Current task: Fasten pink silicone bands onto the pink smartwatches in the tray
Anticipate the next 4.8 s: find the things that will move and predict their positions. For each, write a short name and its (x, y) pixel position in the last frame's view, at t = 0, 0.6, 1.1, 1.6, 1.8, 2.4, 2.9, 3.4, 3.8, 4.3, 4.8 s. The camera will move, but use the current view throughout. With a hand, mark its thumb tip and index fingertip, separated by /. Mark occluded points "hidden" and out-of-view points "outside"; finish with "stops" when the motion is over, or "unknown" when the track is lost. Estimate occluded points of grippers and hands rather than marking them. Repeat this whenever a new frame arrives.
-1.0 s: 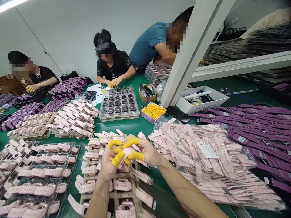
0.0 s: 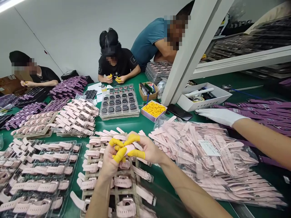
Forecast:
pink smartwatch: (127, 151) (108, 176) (106, 206) (110, 209) stops
pink smartwatch: (86, 205) hidden hidden hidden (88, 209) outside (103, 160) (122, 153) (123, 154) (123, 154) (118, 157)
left hand: (124, 148)/(120, 146) (100, 178)/(105, 170) (98, 209)/(107, 209) (97, 210)/(104, 206) (74, 215)/(77, 210) outside (93, 148)/(95, 137) (117, 151)/(122, 141) (116, 153)/(121, 145) (117, 152)/(121, 149) (115, 148)/(120, 139)
right hand: (128, 157)/(125, 147) (126, 167)/(120, 155) (127, 165)/(122, 158) (128, 166)/(122, 158) (129, 164)/(124, 156) (114, 196)/(102, 183) (123, 160)/(123, 148) (126, 145)/(120, 137) (123, 147)/(122, 141) (120, 148)/(121, 144) (119, 153)/(115, 147)

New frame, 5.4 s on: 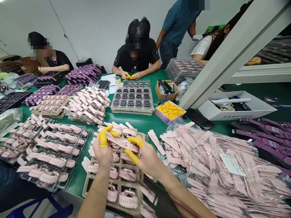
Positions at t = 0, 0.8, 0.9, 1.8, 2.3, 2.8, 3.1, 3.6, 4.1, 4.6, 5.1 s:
pink smartwatch: (124, 144) (121, 146) (121, 146) (132, 146) (133, 146) (134, 144) (135, 147) (136, 146) (136, 144) (136, 146) (137, 153)
left hand: (105, 131)/(110, 128) (107, 133)/(111, 128) (108, 133)/(113, 128) (127, 144)/(126, 131) (128, 146)/(129, 148) (126, 141)/(124, 146) (132, 144)/(130, 147) (136, 144)/(131, 148) (132, 142)/(128, 147) (132, 146)/(130, 144) (135, 153)/(126, 144)
right hand: (128, 150)/(126, 141) (128, 153)/(124, 151) (128, 153)/(123, 151) (137, 148)/(131, 141) (133, 153)/(130, 145) (136, 147)/(133, 139) (134, 153)/(130, 142) (134, 152)/(131, 142) (137, 150)/(133, 138) (139, 152)/(133, 143) (140, 161)/(132, 150)

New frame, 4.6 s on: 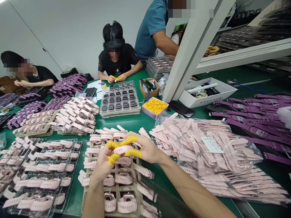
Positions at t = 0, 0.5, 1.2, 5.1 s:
pink smartwatch: (124, 150) (125, 156) (124, 154) hidden
beige compartment tray of pink watches: (112, 173) (112, 173) (112, 173) (19, 183)
left hand: (119, 151)/(119, 149) (124, 157)/(116, 150) (120, 151)/(116, 145) outside
right hand: (125, 155)/(120, 148) (127, 165)/(120, 155) (125, 162)/(120, 151) unknown

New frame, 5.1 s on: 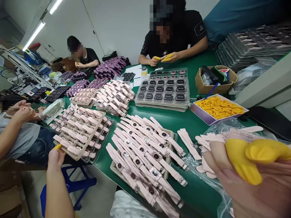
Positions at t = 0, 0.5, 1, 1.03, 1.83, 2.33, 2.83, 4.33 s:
beige compartment tray of pink watches: (80, 130) (91, 120) stops
pink smartwatch: (165, 134) (165, 132) (168, 129) (168, 129) (169, 132) (170, 138) (171, 138) (151, 135)

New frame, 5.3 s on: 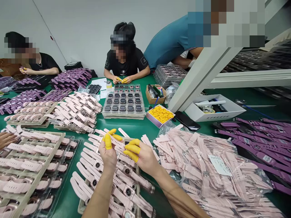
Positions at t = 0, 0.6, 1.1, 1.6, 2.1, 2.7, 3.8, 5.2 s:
pink smartwatch: (120, 148) (135, 142) (130, 144) (129, 143) (131, 145) (134, 146) (136, 152) hidden
left hand: (108, 135)/(115, 131) (132, 146)/(132, 133) (122, 141)/(123, 131) (124, 143)/(128, 144) (125, 143)/(124, 148) (130, 142)/(128, 148) (137, 150)/(128, 145) (105, 137)/(110, 142)
right hand: (126, 152)/(122, 149) (140, 141)/(138, 135) (135, 147)/(130, 144) (131, 151)/(129, 145) (135, 148)/(133, 140) (134, 150)/(130, 142) (136, 158)/(132, 148) (133, 140)/(132, 131)

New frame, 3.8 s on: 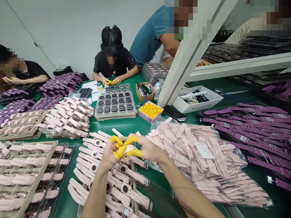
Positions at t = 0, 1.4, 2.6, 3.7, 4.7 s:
pink smartwatch: hidden (122, 141) (127, 144) (121, 146) (114, 145)
left hand: (128, 148)/(120, 145) (97, 139)/(103, 144) (122, 143)/(127, 135) (115, 139)/(119, 134) (102, 136)/(105, 131)
right hand: (127, 156)/(123, 147) (124, 139)/(123, 131) (129, 138)/(124, 134) (123, 147)/(121, 143) (120, 152)/(117, 150)

